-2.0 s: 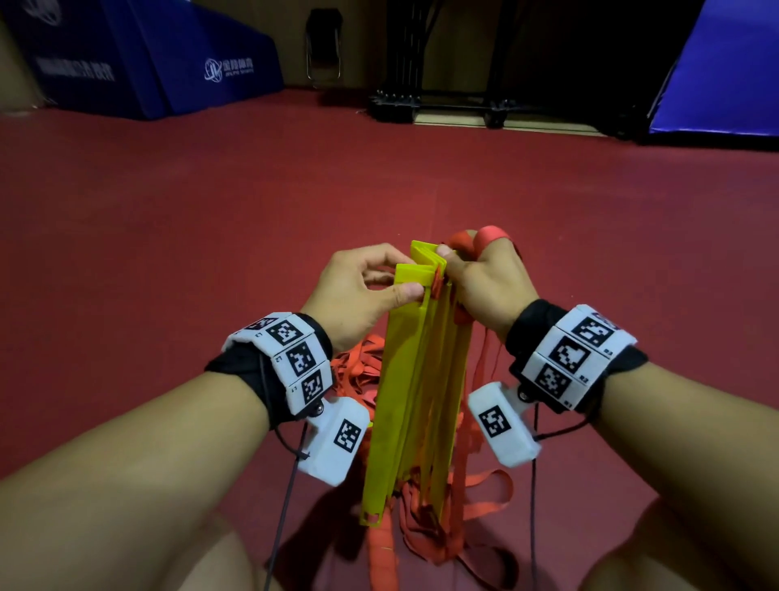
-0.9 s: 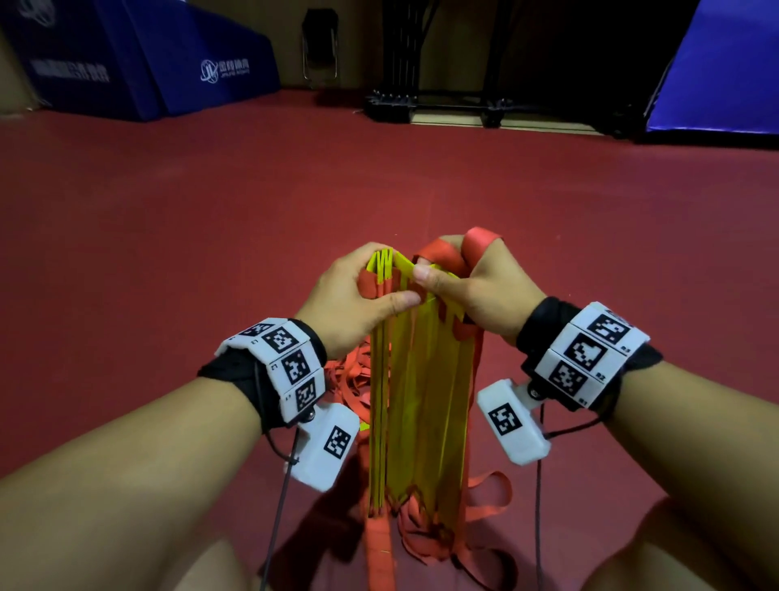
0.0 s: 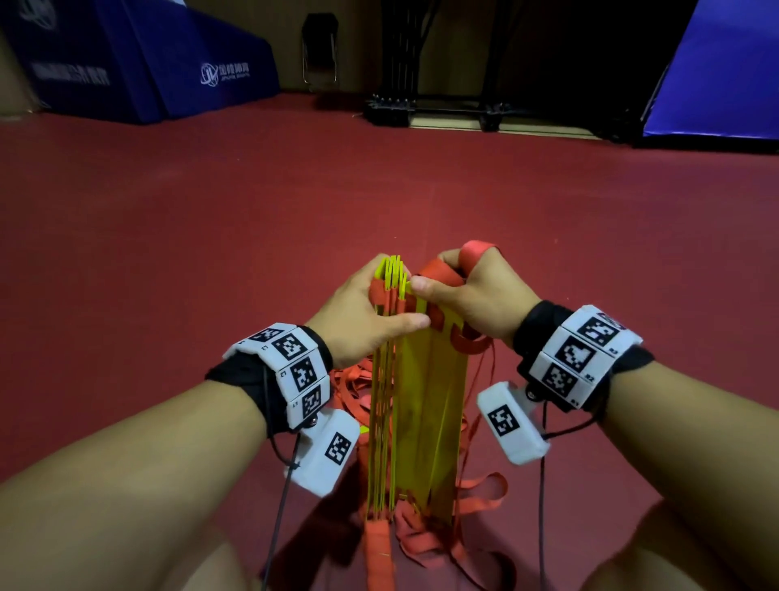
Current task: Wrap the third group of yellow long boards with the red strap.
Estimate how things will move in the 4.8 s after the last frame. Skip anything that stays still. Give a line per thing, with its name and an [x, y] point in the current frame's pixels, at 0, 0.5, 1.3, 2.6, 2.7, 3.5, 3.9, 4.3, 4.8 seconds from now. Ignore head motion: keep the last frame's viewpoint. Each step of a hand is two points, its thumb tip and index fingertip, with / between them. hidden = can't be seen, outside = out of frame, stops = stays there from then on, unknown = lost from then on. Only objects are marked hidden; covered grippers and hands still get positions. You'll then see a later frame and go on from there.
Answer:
bundle of yellow long boards: [416, 388] [412, 383] [403, 389] stops
long red strap: [465, 436] [468, 435] [454, 405] [453, 405] [450, 404] [459, 396] [449, 364] [471, 374] [462, 388]
left hand: [428, 315]/[406, 289] [406, 302]/[388, 284] [430, 311]/[404, 291] [436, 325]/[410, 284] [439, 332]/[411, 286] [434, 328]/[423, 299] [424, 330]/[409, 280] [430, 342]/[428, 282] [434, 322]/[431, 298]
right hand: [410, 280]/[438, 300] [430, 300]/[432, 302] [412, 287]/[419, 283] [426, 289]/[422, 273] [420, 293]/[428, 280] [442, 249]/[446, 266] [467, 235]/[454, 247] [483, 219]/[497, 228] [410, 272]/[426, 272]

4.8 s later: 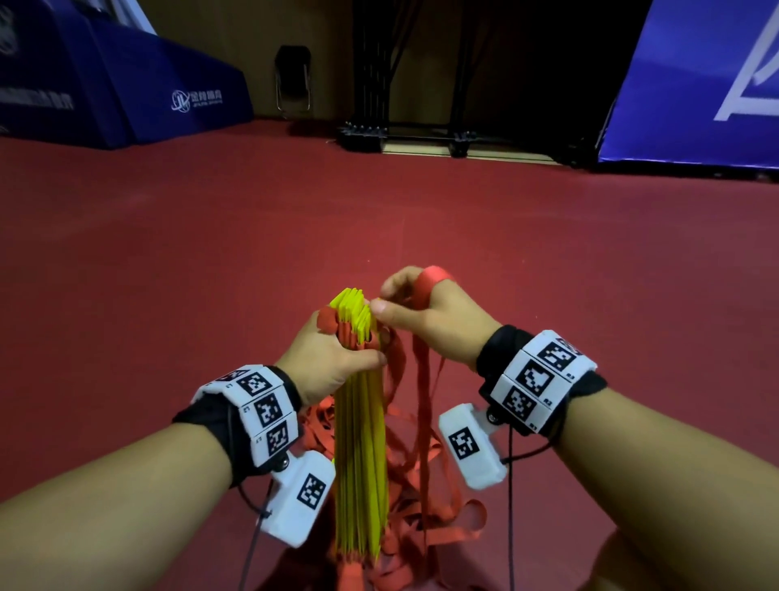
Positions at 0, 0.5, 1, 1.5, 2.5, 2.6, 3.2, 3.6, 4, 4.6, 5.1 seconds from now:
bundle of yellow long boards: [360, 424] [360, 426] [362, 419] [354, 422] [343, 421] [349, 420] [361, 403] [333, 396] [338, 393] [334, 399] [332, 399]
long red strap: [424, 420] [408, 423] [417, 415] [417, 411] [419, 414] [406, 409] [410, 408] [385, 406] [381, 403] [367, 407] [379, 414]
left hand: [393, 354]/[391, 329] [399, 386]/[391, 347] [379, 358]/[392, 345] [393, 361]/[379, 326] [357, 357]/[379, 327] [360, 356]/[381, 329] [377, 278]/[372, 277] [345, 263]/[337, 265] [345, 265]/[336, 262] [345, 275]/[334, 270] [320, 257]/[322, 257]
right hand: [369, 304]/[385, 303] [384, 333]/[382, 334] [392, 306]/[387, 313] [370, 324]/[388, 334] [371, 305]/[356, 286] [364, 304]/[353, 288] [377, 271]/[374, 276] [369, 311]/[397, 340] [387, 306]/[429, 365] [375, 246]/[352, 288] [339, 284]/[357, 304]

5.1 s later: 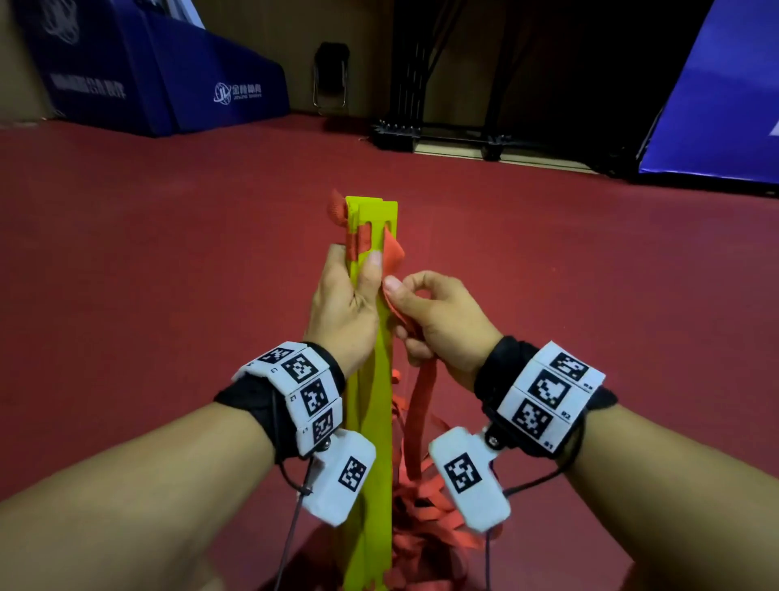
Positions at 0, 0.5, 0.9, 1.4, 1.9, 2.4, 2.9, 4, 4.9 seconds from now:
bundle of yellow long boards: [371, 390] [369, 383] [379, 376] [390, 354] [391, 353] [371, 342] [355, 325] [374, 306] [389, 281]
long red strap: [417, 408] [419, 418] [368, 268] [430, 396] [439, 397] [373, 225] [336, 214] [376, 238] [397, 240]
left hand: [371, 250]/[370, 251] [362, 243]/[360, 245] [363, 226]/[361, 236] [388, 250]/[388, 256] [376, 244]/[382, 260] [379, 253]/[358, 245] [355, 220]/[347, 242] [353, 242]/[361, 251] [385, 263]/[387, 272]
right hand: [387, 278]/[402, 299] [364, 297]/[374, 340] [364, 298]/[387, 345] [387, 275]/[395, 317] [381, 272]/[406, 282] [378, 281]/[376, 289] [361, 304]/[370, 286] [364, 304]/[386, 334] [398, 279]/[393, 299]

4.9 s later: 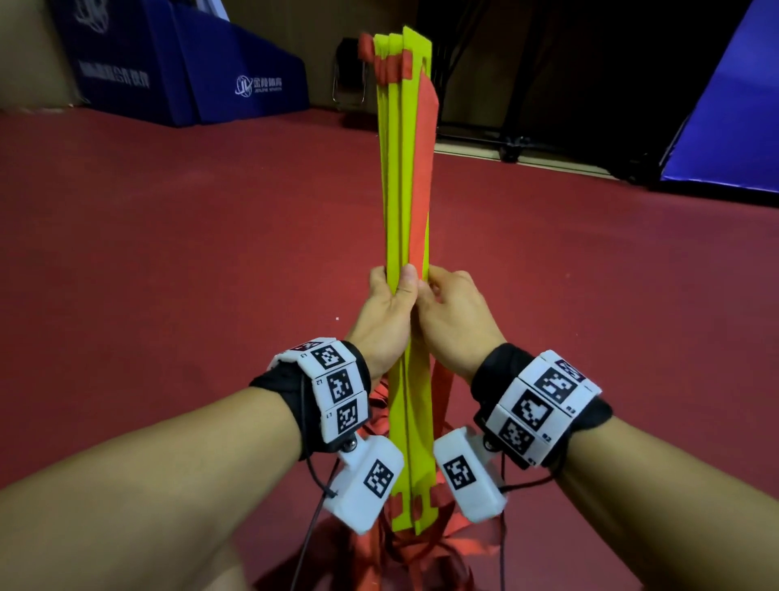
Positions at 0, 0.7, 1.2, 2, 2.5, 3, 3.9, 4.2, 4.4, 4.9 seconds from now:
bundle of yellow long boards: [408, 278] [384, 253] [373, 255] [353, 246] [361, 254] [374, 259] [363, 239] [357, 214] [355, 211] [326, 211]
long red strap: [417, 238] [391, 241] [368, 230] [378, 302] [380, 294] [380, 255] [412, 475] [412, 468] [415, 468] [420, 464]
left hand: [405, 260]/[406, 269] [373, 241]/[343, 247] [379, 243]/[355, 249] [352, 226]/[334, 242] [361, 229]/[368, 250] [390, 277]/[394, 267] [407, 294]/[366, 250] [412, 292]/[360, 237] [410, 291]/[378, 244] [390, 278]/[355, 241]
right hand: [417, 276]/[411, 296] [390, 286]/[416, 291] [394, 298]/[405, 292] [388, 319]/[401, 322] [385, 308]/[410, 337] [398, 293]/[421, 330] [424, 296]/[459, 348] [422, 294]/[423, 316] [426, 290]/[421, 296] [427, 296]/[453, 329]

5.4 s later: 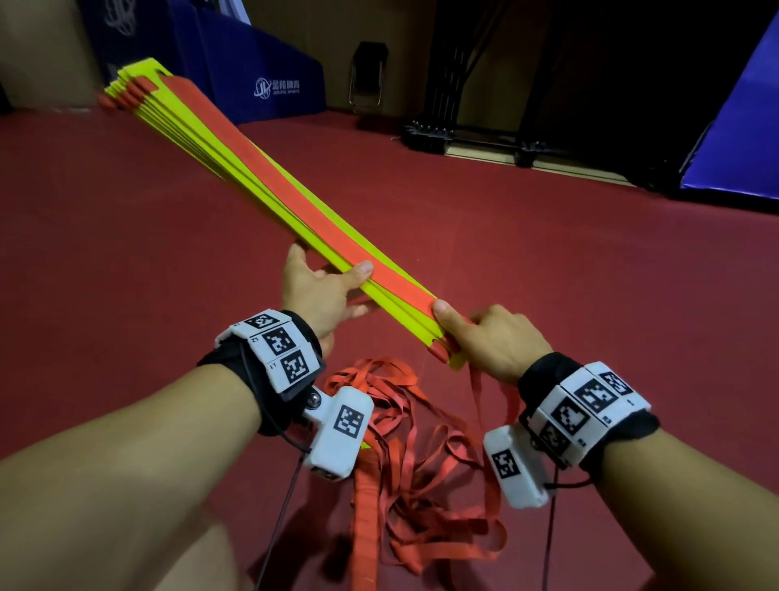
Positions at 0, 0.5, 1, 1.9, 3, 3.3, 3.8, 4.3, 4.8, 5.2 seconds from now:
bundle of yellow long boards: [298, 216] [319, 247] [330, 262] [382, 303] [375, 406] [376, 406] [384, 416] [387, 406] stops
long red strap: [411, 463] [412, 464] [414, 464] [414, 463] [418, 470] [423, 469] [430, 471] [423, 463] [439, 452] [421, 456]
left hand: [372, 266]/[317, 236] [369, 271]/[349, 260] [368, 274]/[361, 271] [390, 287]/[387, 326] [429, 357]/[425, 306] [424, 350]/[418, 301] [439, 372]/[435, 334] [442, 361]/[446, 314] [426, 356]/[436, 327] [452, 365]/[437, 319]
right hand: [433, 298]/[463, 359] [432, 298]/[447, 326] [437, 277]/[451, 285] [462, 258]/[462, 271] [405, 282]/[435, 268] [415, 298]/[442, 310] [420, 261]/[450, 293] [434, 270]/[449, 301] [436, 255]/[449, 305] [444, 264]/[429, 305]

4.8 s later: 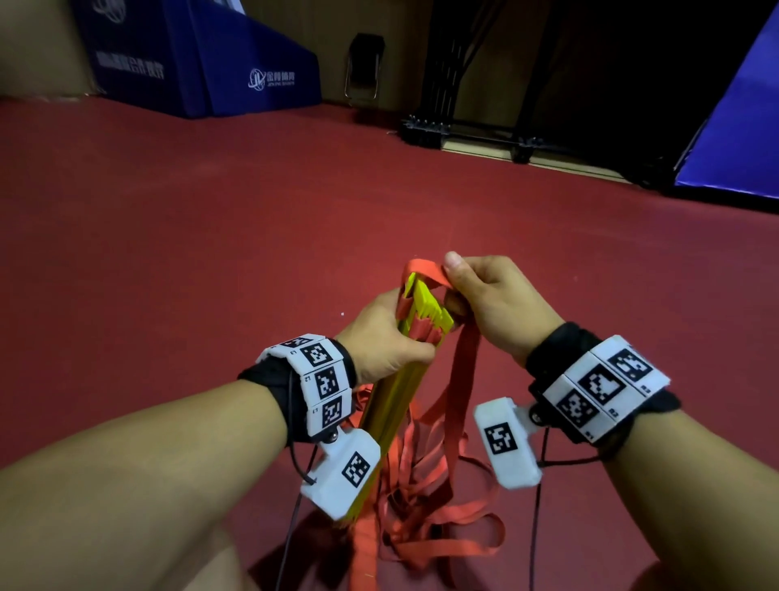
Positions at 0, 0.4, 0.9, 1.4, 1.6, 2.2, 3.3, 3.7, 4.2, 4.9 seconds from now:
bundle of yellow long boards: [389, 400] [393, 403] [390, 401] [389, 403] [392, 402] [401, 399] [390, 413] [375, 407] [393, 414] [365, 395]
long red strap: [444, 451] [425, 454] [428, 455] [426, 443] [421, 445] [428, 456] [417, 479] [407, 469] [412, 467] [406, 459]
left hand: [430, 353]/[440, 324] [458, 362]/[441, 315] [457, 345]/[436, 299] [444, 324]/[428, 288] [451, 319]/[433, 291] [435, 290]/[437, 286] [456, 370]/[435, 314] [432, 354]/[413, 313] [460, 352]/[420, 310] [418, 330]/[390, 299]
right hand: [442, 251]/[455, 301] [449, 259]/[434, 301] [455, 261]/[428, 296] [435, 269]/[411, 276] [424, 265]/[409, 281] [423, 274]/[435, 283] [425, 282]/[425, 298] [415, 289]/[428, 315] [431, 279]/[436, 314] [405, 308]/[419, 335]

